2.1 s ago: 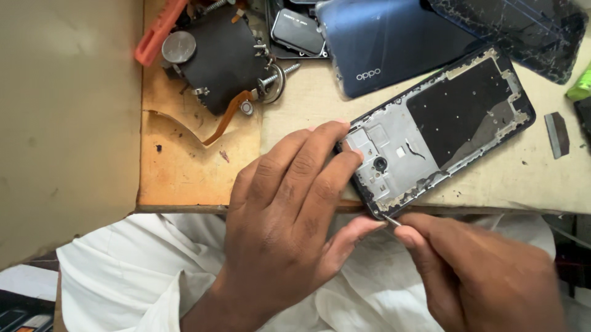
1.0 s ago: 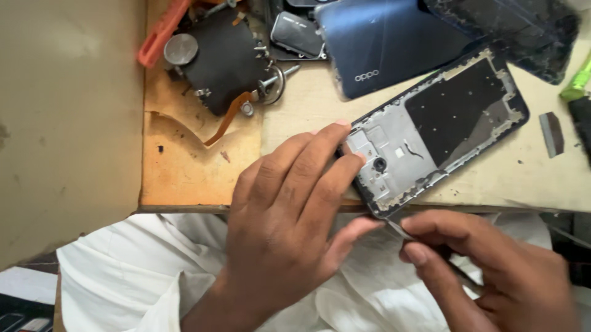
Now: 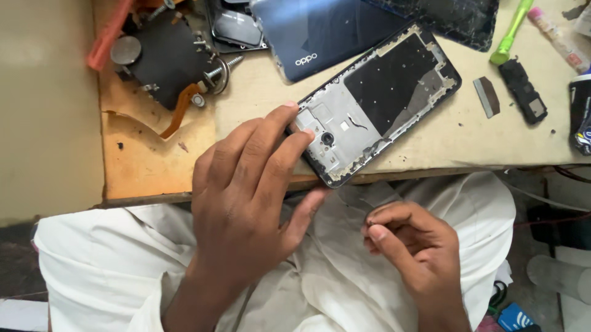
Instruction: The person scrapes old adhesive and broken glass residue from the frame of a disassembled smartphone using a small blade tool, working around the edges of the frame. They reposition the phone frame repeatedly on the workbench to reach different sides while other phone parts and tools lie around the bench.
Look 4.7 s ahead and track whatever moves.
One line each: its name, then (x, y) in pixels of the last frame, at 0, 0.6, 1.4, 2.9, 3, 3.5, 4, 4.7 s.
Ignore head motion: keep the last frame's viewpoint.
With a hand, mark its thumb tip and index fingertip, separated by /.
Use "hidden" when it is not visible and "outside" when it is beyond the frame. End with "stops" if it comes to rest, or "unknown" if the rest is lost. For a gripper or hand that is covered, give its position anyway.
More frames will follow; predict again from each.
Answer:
metal tweezers: hidden hidden hidden (362, 198) (367, 195) (363, 186) (353, 206) (336, 243)
small gray blade piece: hidden hidden hidden hidden hidden outside (519, 71) (389, 250)
left hand: (321, 194)/(301, 135) (324, 191)/(301, 141) (310, 190)/(286, 143) (372, 194)/(380, 182) (393, 191)/(400, 174) (414, 175)/(417, 157) (367, 115)/(374, 98) (386, 246)/(344, 238)
right hand: (378, 233)/(376, 223) (405, 228)/(400, 224) (371, 242)/(374, 238) (545, 8)/(538, 0) (545, 12)/outside (548, 2)/outside (416, 93)/(443, 71) (379, 236)/(461, 251)

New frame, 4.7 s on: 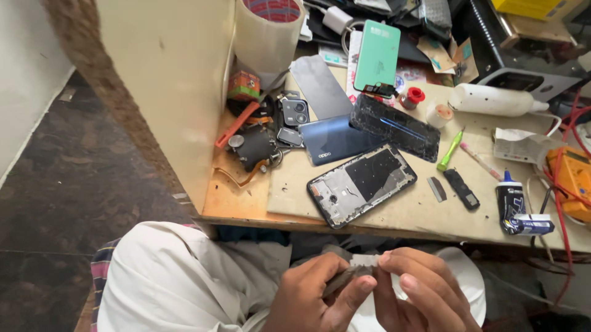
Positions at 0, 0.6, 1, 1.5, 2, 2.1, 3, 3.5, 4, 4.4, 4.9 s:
metal tweezers: (336, 282) (333, 290) (341, 279) (351, 267) (353, 297) (353, 299) (427, 234) (390, 253) (372, 246) stops
small gray blade piece: (364, 261) (359, 273) (363, 272) (364, 266) (368, 267) (368, 270) (471, 133) hidden hidden hidden hidden
left hand: (372, 284)/(343, 282) (367, 285)/(328, 296) (365, 287)/(337, 303) (351, 274)/(355, 295) (350, 281)/(362, 316) (349, 282)/(361, 317) (365, 291)/(369, 277) (349, 249)/(326, 209) (343, 242)/(317, 198) stops
right hand: (366, 274)/(410, 271) (364, 280)/(400, 291) (361, 279)/(392, 291) (369, 273)/(385, 269) (370, 274)/(381, 268) (370, 276)/(383, 270) (416, 231)/(418, 217) (384, 262)/(379, 243) (378, 255)/(371, 238) (379, 254)/(374, 240) (376, 260)/(372, 243)

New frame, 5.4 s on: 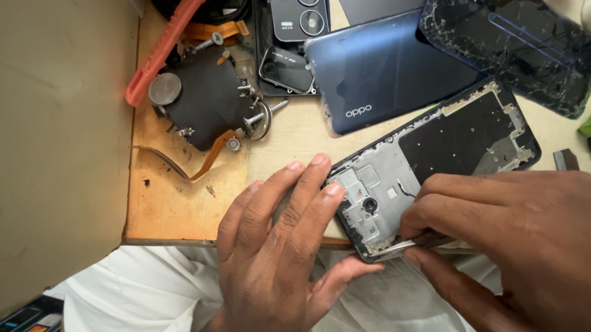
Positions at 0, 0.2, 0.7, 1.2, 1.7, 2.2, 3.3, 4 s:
metal tweezers: (414, 243) (411, 247) (411, 263) (407, 277) (401, 277) (400, 278) (400, 287) (370, 252)
left hand: (373, 265)/(331, 191) (373, 264)/(328, 192) (369, 262)/(319, 189) (373, 261)/(318, 191) (373, 258)/(316, 200) (374, 255)/(316, 206) (367, 252)/(316, 212) (365, 252)/(324, 200)
right hand: (420, 265)/(415, 240) (419, 268)/(416, 244) (408, 273)/(404, 253) (394, 280)/(398, 261) (382, 268)/(393, 257) (383, 263)/(397, 258) (376, 261)/(388, 270) (380, 262)/(388, 252)

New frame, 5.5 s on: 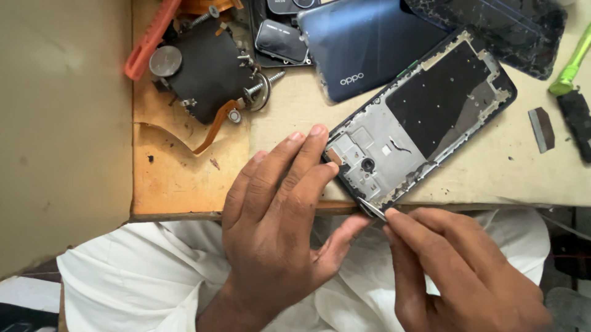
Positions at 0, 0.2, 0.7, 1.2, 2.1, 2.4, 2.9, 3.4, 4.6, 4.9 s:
metal tweezers: (380, 216) (415, 249) (430, 248) (383, 214) (370, 207) (367, 204) (359, 198) (414, 237) (419, 228) (430, 231)
left hand: (367, 212)/(327, 165) (368, 214)/(327, 165) (373, 214)/(329, 163) (376, 217)/(318, 163) (369, 218)/(313, 174) (368, 218)/(316, 177) (370, 216)/(316, 177) (371, 214)/(313, 172) (349, 197)/(341, 178) (350, 204)/(348, 182)
right hand: (394, 235)/(393, 212) (393, 227)/(403, 210) (397, 245)/(402, 219) (391, 236)/(381, 196) (395, 242)/(383, 209) (394, 249)/(382, 211) (386, 245)/(373, 202) (385, 228)/(383, 195) (395, 229)/(397, 204) (402, 230)/(400, 205)

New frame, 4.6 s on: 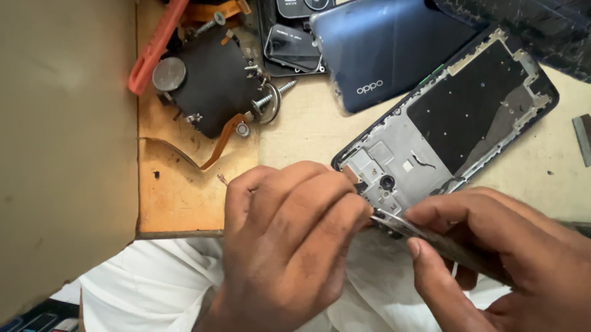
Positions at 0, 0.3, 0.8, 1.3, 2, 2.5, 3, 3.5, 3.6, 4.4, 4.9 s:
metal tweezers: (441, 244) (454, 249) (432, 236) (398, 225) (390, 220) (389, 218) (384, 214) (385, 214) (386, 215) (387, 222) (379, 218)
left hand: (365, 215)/(357, 196) (367, 222)/(364, 200) (366, 220)/(365, 198) (354, 194)/(341, 177) (366, 227)/(354, 158) (366, 229)/(356, 160) (366, 226)/(353, 158) stops
right hand: (415, 244)/(418, 218) (423, 245)/(420, 219) (425, 247)/(422, 215) (419, 244)/(410, 214) (428, 271)/(400, 233) (425, 266)/(400, 230) (411, 248)/(389, 219) (410, 259)/(385, 222) (412, 255)/(387, 223) (425, 263)/(396, 231) (418, 258)/(391, 230)

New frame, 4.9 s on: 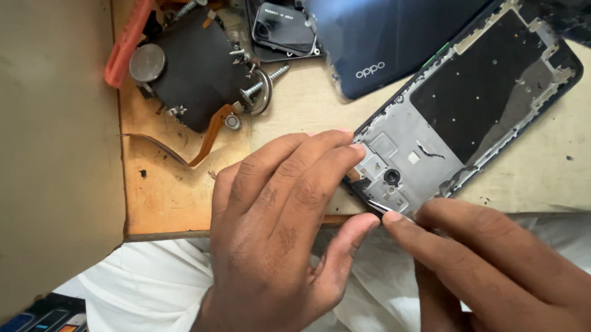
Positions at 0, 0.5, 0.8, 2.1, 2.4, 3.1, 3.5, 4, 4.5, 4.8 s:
disassembled smartphone frame: (458, 114) (459, 114) (459, 114) (413, 76) (421, 98) (455, 123) (459, 125) (454, 121) (476, 118) (476, 125)
metal tweezers: (382, 209) (382, 208) (382, 208) hidden hidden (385, 198) (381, 195) (411, 206) (455, 233) (469, 231)
left hand: (371, 220)/(350, 147) (372, 219)/(350, 150) (373, 217)/(351, 149) (346, 124)/(336, 116) (347, 136)/(335, 127) (345, 165)/(335, 146) (346, 180)/(343, 145) (381, 205)/(375, 115) (416, 216)/(393, 142) (417, 215)/(394, 142)
right hand: (424, 249)/(395, 221) (409, 238)/(398, 218) (407, 231)/(409, 219) unknown

